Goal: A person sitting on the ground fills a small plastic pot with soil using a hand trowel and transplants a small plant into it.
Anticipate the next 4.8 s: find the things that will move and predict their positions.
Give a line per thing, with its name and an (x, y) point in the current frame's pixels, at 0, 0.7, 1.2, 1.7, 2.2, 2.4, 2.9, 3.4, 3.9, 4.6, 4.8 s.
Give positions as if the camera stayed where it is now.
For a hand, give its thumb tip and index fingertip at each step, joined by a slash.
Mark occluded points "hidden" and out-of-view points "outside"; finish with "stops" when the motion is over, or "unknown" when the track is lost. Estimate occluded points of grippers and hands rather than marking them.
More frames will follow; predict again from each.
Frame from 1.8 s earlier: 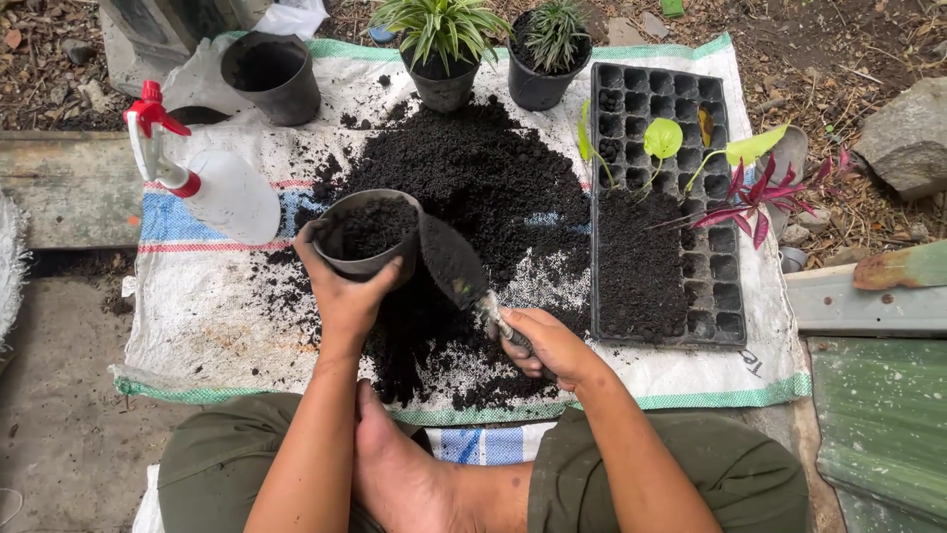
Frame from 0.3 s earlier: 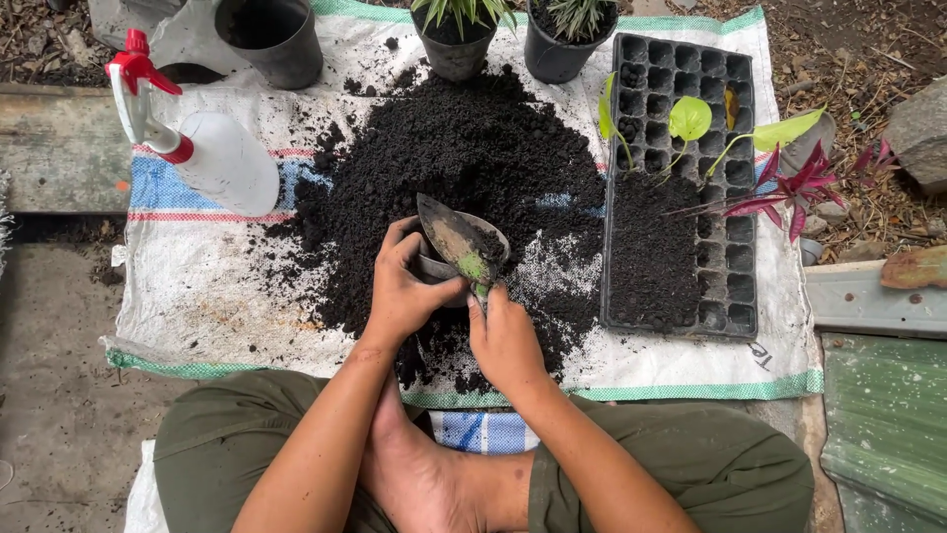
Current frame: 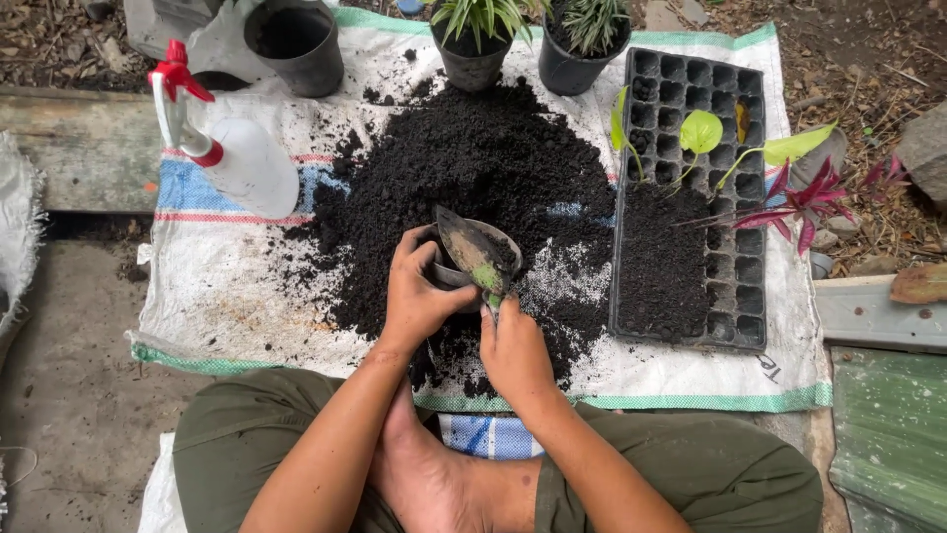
small black plastic pot: (471, 262) (470, 261) (459, 258) (441, 239) (463, 258) (474, 260) (476, 266) (473, 263) (458, 301) (414, 237) (397, 233)
metal hand trowel: (485, 274) (488, 285) (493, 289) (511, 321) (548, 304) (539, 301) (555, 297) (540, 302) (603, 294) (544, 288) (489, 293)
left hand: (476, 286)/(438, 279) (473, 284)/(440, 278) (478, 276)/(442, 275) (453, 257)/(420, 230) (480, 293)/(436, 274) (487, 308)/(446, 281) (439, 246)/(438, 249) (437, 251)/(437, 235) (430, 271)/(449, 259) (372, 234)/(368, 221) (354, 237)/(348, 225)
right hand: (484, 309)/(495, 310) (492, 325)/(508, 321) (494, 329)/(511, 326) (501, 369)/(507, 375) (555, 326)/(559, 359) (545, 324)/(545, 356) (538, 319)/(539, 344) (523, 326)/(525, 344) (586, 310)/(576, 319) (542, 309)/(528, 312) (489, 308)/(475, 316)

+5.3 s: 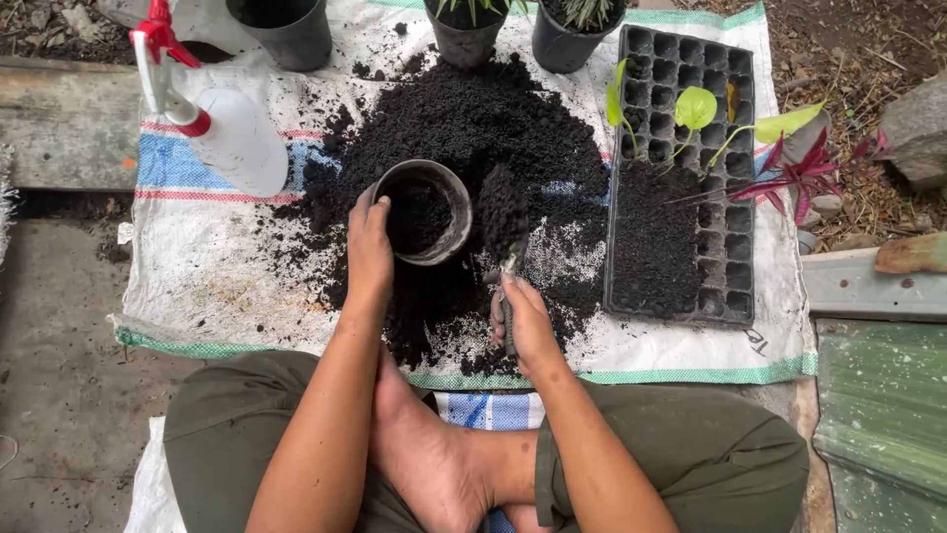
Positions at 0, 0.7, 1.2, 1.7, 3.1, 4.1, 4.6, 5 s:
small black plastic pot: (420, 212) (431, 208) (400, 204) (402, 200) (353, 183) (365, 196) (369, 196) (402, 201)
metal hand trowel: (512, 255) (560, 258) (483, 264) (527, 231) (507, 263) (452, 327) (521, 247) (530, 227)
left hand: (386, 200)/(379, 187) (402, 207)/(385, 196) (379, 201)/(350, 191) (367, 200)/(359, 195) (326, 201)/(303, 191) (327, 207)/(318, 197) (330, 201)/(321, 194) (377, 199)/(354, 192)
right hand: (508, 274)/(484, 280) (545, 274)/(537, 279) (495, 287)/(475, 289) (508, 270)/(503, 271) (499, 304)/(498, 300) (475, 336)/(480, 339) (530, 286)/(535, 283) (532, 269)/(533, 265)

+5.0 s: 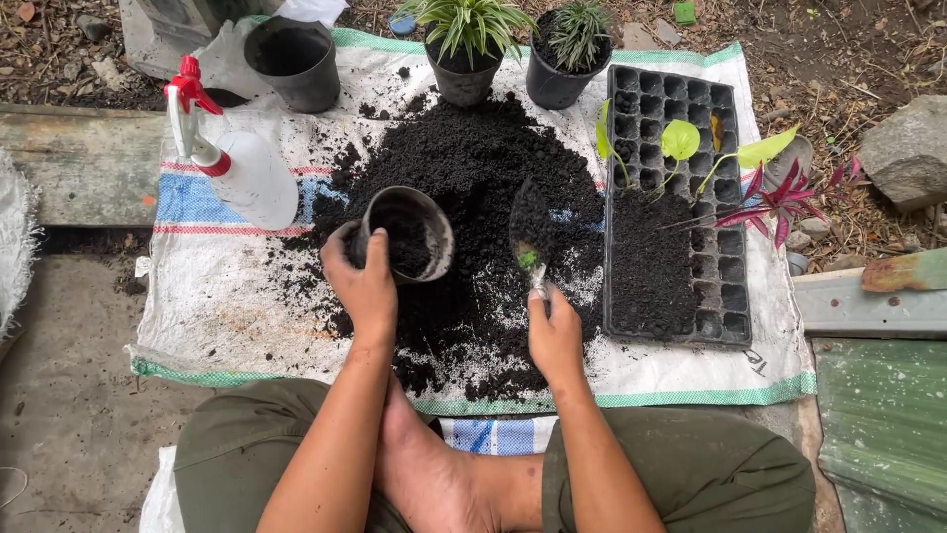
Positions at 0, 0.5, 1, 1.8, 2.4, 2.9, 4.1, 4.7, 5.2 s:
small black plastic pot: (405, 234) (394, 228) (374, 225) (396, 228) (374, 226) (381, 226) (407, 228) stops
metal hand trowel: (528, 256) (583, 253) (493, 274) (595, 250) (610, 243) (589, 250) (555, 227) (477, 269) (509, 234)
left hand: (381, 233)/(360, 227) (361, 232)/(349, 229) (341, 229)/(330, 226) (359, 230)/(353, 230) (344, 233)/(334, 233) (349, 235)/(337, 236) (383, 234)/(364, 231) (374, 239)/(352, 237) (382, 239)/(354, 234)
right hand: (531, 296)/(532, 292) (568, 294)/(576, 282) (502, 311)/(501, 301) (570, 291)/(588, 273) (577, 286)/(610, 259) (561, 282)/(588, 261) (556, 274)/(558, 254) (511, 295)/(493, 287) (524, 283)/(519, 264)

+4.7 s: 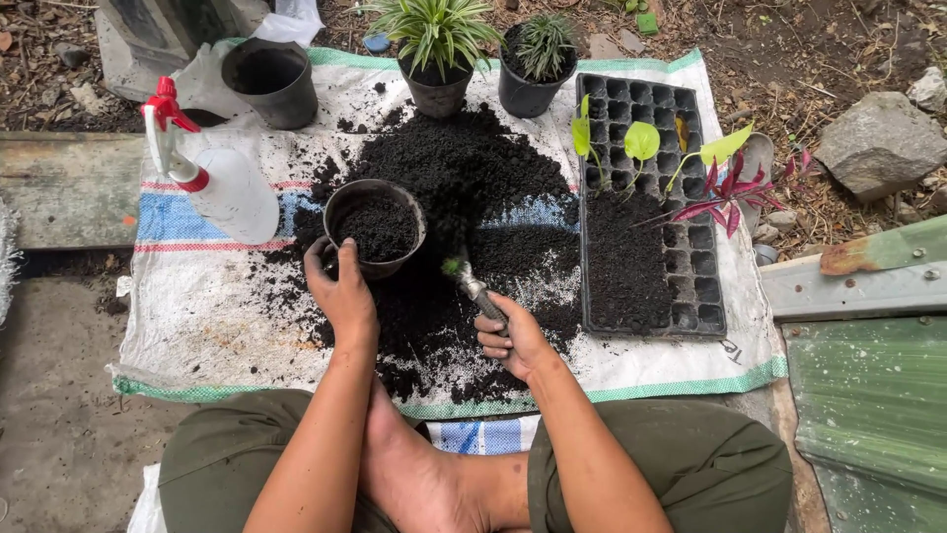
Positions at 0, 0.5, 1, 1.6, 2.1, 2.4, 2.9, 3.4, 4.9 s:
small black plastic pot: (374, 228) (380, 227) (365, 226) (356, 232) (398, 230) (385, 228) (380, 228) (387, 232) (372, 228)
metal hand trowel: (456, 266) (485, 230) (551, 233) (462, 257) (488, 218) (530, 241) (468, 252) (484, 217) (459, 231)
left hand: (352, 240)/(332, 240) (360, 241)/(333, 237) (339, 239)/(329, 240) (325, 233)/(318, 236) (363, 239)/(355, 230) (356, 240)/(351, 232) (347, 242)/(344, 236) (355, 238)/(346, 232) (350, 239)/(321, 232)
right hand: (491, 290)/(473, 284) (501, 277)/(497, 260) (543, 270)/(548, 259) (488, 284)/(476, 276) (499, 275)/(499, 257) (519, 280)/(529, 269) (492, 280)/(476, 276) (493, 274)/(487, 261) (480, 285)/(476, 275)

